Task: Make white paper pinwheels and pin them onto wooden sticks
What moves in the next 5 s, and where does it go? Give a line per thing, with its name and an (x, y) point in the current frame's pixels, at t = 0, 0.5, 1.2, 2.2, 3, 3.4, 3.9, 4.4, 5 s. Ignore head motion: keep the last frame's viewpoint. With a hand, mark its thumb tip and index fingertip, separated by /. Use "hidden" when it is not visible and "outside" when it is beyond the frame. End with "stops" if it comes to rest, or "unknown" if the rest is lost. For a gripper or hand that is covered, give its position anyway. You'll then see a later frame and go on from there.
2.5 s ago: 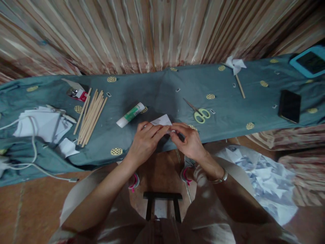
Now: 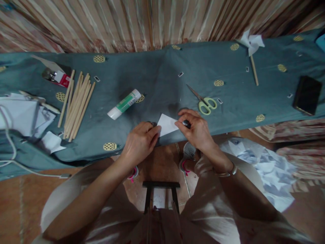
white paper square: (167, 125) (169, 123) (167, 126) (169, 117) (162, 100) (152, 95) (130, 79) (122, 77) (138, 82)
green-handled scissors: (202, 100) (202, 100) (202, 100) (202, 100) (200, 100) (199, 101) (171, 112) (167, 122) (168, 122)
left hand: (158, 133)/(161, 128) (160, 139)/(170, 131) (148, 148)/(157, 140) (154, 126)/(153, 117) (157, 103)/(155, 108) (143, 98)/(140, 109) (127, 87)/(125, 84) (119, 83)/(119, 83) (133, 89)/(133, 89)
right hand: (177, 123)/(178, 124) (172, 126)/(177, 124) (187, 123)/(185, 124) (184, 124)/(184, 125) (204, 105)/(203, 99) (203, 108)/(204, 102) (174, 119)/(170, 110) (170, 132)/(159, 125) (170, 137)/(161, 126)

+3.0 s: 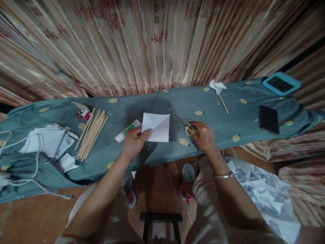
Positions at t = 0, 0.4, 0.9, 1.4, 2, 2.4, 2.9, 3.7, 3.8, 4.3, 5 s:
white paper square: (156, 127) (149, 125) (135, 116) (130, 115) (140, 118) (141, 119) (141, 119) (143, 120) (143, 121) (144, 121) (146, 122)
green-handled scissors: (187, 125) (187, 127) (163, 136) (160, 143) stops
left hand: (152, 130)/(152, 133) (143, 127)/(141, 134) (133, 121)/(132, 119) (128, 119)/(128, 118) (137, 122)/(137, 121) (137, 122)/(137, 122) (138, 122)/(138, 122) (140, 124)/(140, 125) (140, 124)/(140, 125) (140, 124)/(141, 125) (142, 126)/(143, 127)
right hand: (190, 129)/(189, 125) (190, 132)/(191, 127) (164, 141)/(163, 134) (161, 150)/(154, 146) (161, 154)/(156, 147) stops

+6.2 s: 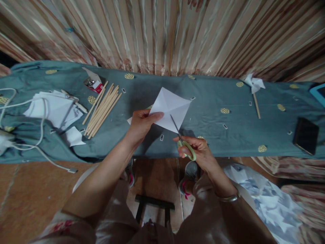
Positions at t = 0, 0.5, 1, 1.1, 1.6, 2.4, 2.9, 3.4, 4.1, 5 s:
white paper square: (170, 110) (170, 110) (163, 103) (161, 102) (181, 132) (184, 118) (184, 114) (174, 102) (175, 103) (176, 104)
green-handled scissors: (180, 138) (180, 137) (182, 141) (185, 141) (210, 121) (207, 120) (205, 121) (197, 132) (184, 141) (184, 141)
left hand: (164, 113)/(164, 114) (165, 113)/(164, 114) (159, 107)/(158, 108) (156, 106)/(156, 106) (175, 132)/(170, 134) (195, 136)/(190, 130) (187, 124)/(183, 126) (177, 114)/(173, 114) (178, 114)/(174, 114) (179, 115)/(174, 116)
right hand: (178, 148)/(174, 141) (177, 148)/(173, 141) (182, 152)/(176, 144) (186, 151)/(179, 144) (197, 132)/(202, 119) (194, 125)/(199, 119) (192, 126)/(196, 124) (195, 135)/(186, 134) (178, 153)/(176, 147) (178, 153)/(176, 146)

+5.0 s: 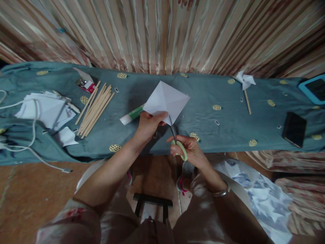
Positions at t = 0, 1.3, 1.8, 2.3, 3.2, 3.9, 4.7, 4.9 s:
white paper square: (166, 102) (168, 105) (169, 106) (170, 106) (171, 108) (171, 108) (163, 99) (175, 111)
green-handled scissors: (175, 138) (176, 136) (177, 136) (176, 135) (177, 135) (177, 135) (196, 126) (213, 114)
left hand: (169, 113)/(165, 114) (170, 116)/(167, 116) (172, 117)/(168, 117) (172, 118)/(169, 118) (172, 119)/(169, 121) (172, 119)/(169, 120) (164, 111)/(163, 111) (171, 122)/(172, 120)
right hand: (168, 149)/(168, 143) (170, 147)/(169, 142) (171, 145)/(169, 142) (170, 144)/(170, 142) (171, 142)/(170, 141) (170, 143)/(170, 141) (188, 134)/(188, 129) (203, 120)/(201, 114)

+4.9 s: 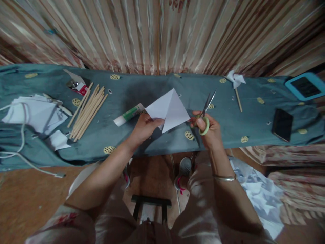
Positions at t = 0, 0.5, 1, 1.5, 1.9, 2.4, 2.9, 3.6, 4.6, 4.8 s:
white paper square: (168, 111) (176, 126) (178, 121) (186, 115) (181, 115) (155, 99) (159, 101) (160, 102) stops
green-handled scissors: (204, 113) (196, 112) (200, 112) (209, 111) (203, 112) (180, 130) (171, 135) stops
left hand: (164, 122)/(165, 121) (170, 130)/(167, 134) (172, 127)/(171, 129) (168, 123)/(168, 129) (181, 128)/(177, 127) (161, 110)/(158, 107) (163, 112)/(161, 109) (164, 114)/(161, 109) stops
right hand: (195, 119)/(193, 114) (182, 120)/(186, 113) (186, 116)/(191, 113) (195, 115)/(202, 111) (188, 114)/(192, 115) (178, 132)/(170, 133) (168, 144)/(165, 142) (166, 143)/(164, 142) (164, 144)/(164, 141) (163, 145)/(165, 141)

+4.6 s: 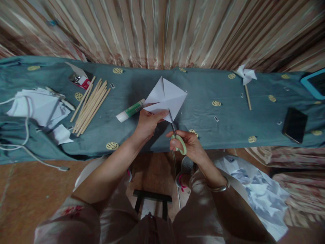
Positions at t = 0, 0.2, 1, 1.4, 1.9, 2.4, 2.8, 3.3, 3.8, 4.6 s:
white paper square: (165, 99) (166, 100) (167, 102) (168, 103) (168, 103) (168, 103) (168, 103) (162, 100) (165, 109) (176, 124)
green-handled scissors: (175, 131) (175, 132) (176, 131) (176, 131) (176, 131) (177, 131) (176, 130) (177, 133) (207, 119) (203, 121)
left hand: (170, 111)/(166, 106) (170, 112)/(167, 107) (171, 113)/(168, 110) (172, 114)/(168, 112) (172, 114)/(168, 111) (172, 115)/(168, 113) (172, 115)/(168, 114) (167, 109)/(164, 106) (168, 110)/(166, 109) (173, 127)/(176, 127)
right hand: (167, 142)/(168, 139) (167, 142)/(168, 138) (168, 142)/(170, 137) (168, 142)/(170, 138) (168, 142)/(170, 137) (167, 143)/(170, 137) (168, 142)/(170, 138) (171, 148)/(171, 141) (193, 126)/(196, 119) (188, 126)/(196, 115)

